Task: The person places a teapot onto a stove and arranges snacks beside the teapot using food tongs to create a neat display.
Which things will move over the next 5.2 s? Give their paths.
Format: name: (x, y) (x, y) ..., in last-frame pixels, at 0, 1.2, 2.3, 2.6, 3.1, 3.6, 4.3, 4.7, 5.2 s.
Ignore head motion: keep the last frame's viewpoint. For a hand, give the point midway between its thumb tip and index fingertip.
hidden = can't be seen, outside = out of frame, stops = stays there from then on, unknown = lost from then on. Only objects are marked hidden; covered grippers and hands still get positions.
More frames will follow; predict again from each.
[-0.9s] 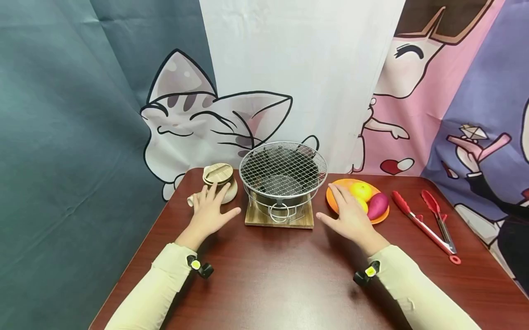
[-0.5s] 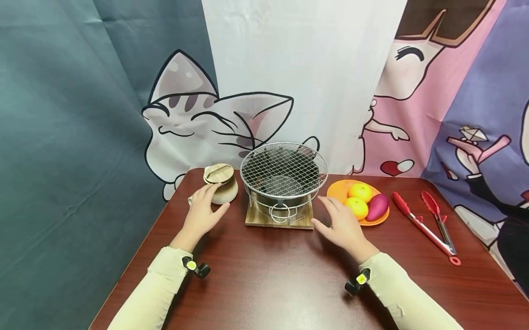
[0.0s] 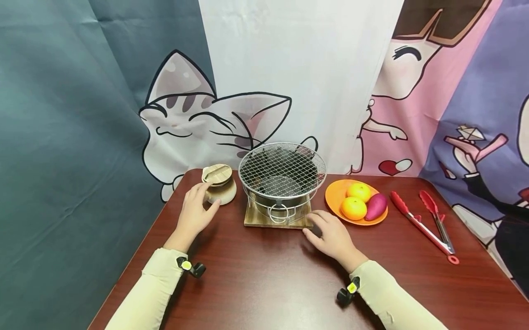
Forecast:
left hand: (214, 192) (210, 193) (202, 191) (205, 196) (205, 197) (204, 197) (206, 196) (205, 193) (202, 187)
right hand: (305, 225) (290, 231) stops

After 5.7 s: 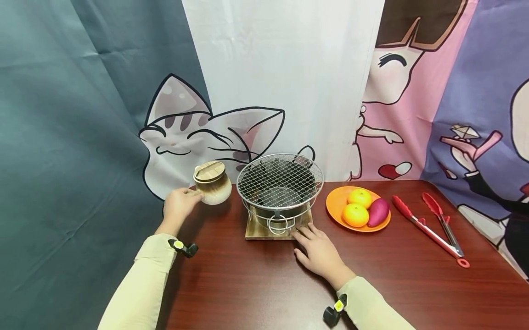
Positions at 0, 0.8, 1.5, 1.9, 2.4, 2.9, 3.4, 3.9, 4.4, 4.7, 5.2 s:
beige ceramic teapot with wooden lid: (212, 183) (210, 175) (207, 167) (207, 164) (208, 160) (215, 157) (222, 153) (232, 151) (240, 149) (245, 149) (252, 148)
left hand: (198, 194) (194, 187) (189, 178) (190, 175) (192, 172) (199, 168) (207, 165) (216, 162) (224, 158) (229, 159) (236, 158)

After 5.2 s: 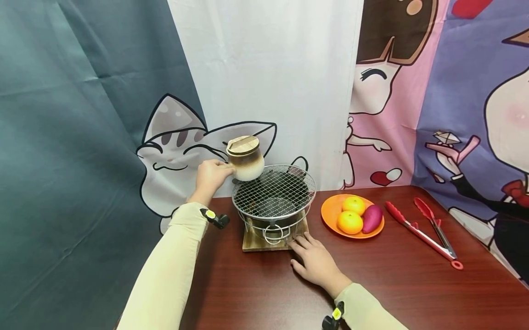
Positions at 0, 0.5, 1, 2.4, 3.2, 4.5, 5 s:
left hand: (230, 169) (236, 169) (238, 171) (219, 159) (207, 171) (234, 224) (251, 234)

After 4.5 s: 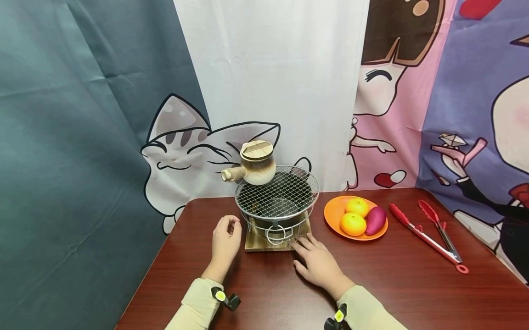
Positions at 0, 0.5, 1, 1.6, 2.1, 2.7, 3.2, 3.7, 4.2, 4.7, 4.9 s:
left hand: (236, 223) (254, 234) (268, 241) (273, 247) stops
right hand: (292, 254) (292, 254) (292, 254) (292, 254) (296, 254) (335, 249) (370, 238) (405, 224) (436, 228) (436, 237) (437, 239)

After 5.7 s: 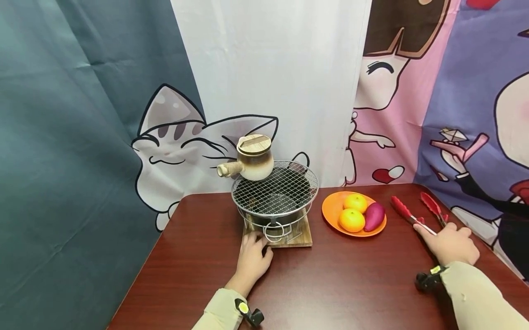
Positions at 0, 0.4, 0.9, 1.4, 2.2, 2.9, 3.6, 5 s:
red and steel food tongs: (432, 225) (429, 216) (422, 204) (415, 196) (397, 201) (389, 202) (381, 201) (381, 191)
right hand: (438, 232) (434, 222) (425, 211) (417, 198) (397, 204) (390, 205) (385, 208) (386, 199)

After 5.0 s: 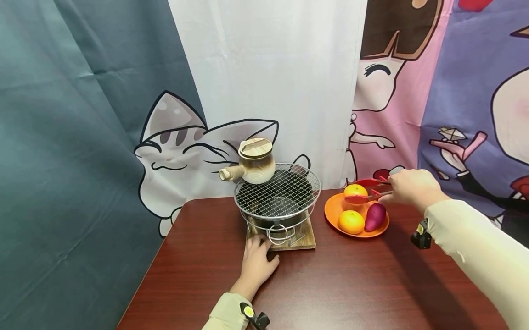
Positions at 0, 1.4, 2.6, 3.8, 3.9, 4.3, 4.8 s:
red and steel food tongs: (383, 189) (374, 155) (341, 156) (320, 161) stops
orange mandarin: (355, 194) (341, 162) (309, 166) (291, 170) stops
right hand: (388, 198) (376, 159) (346, 165) (325, 170) stops

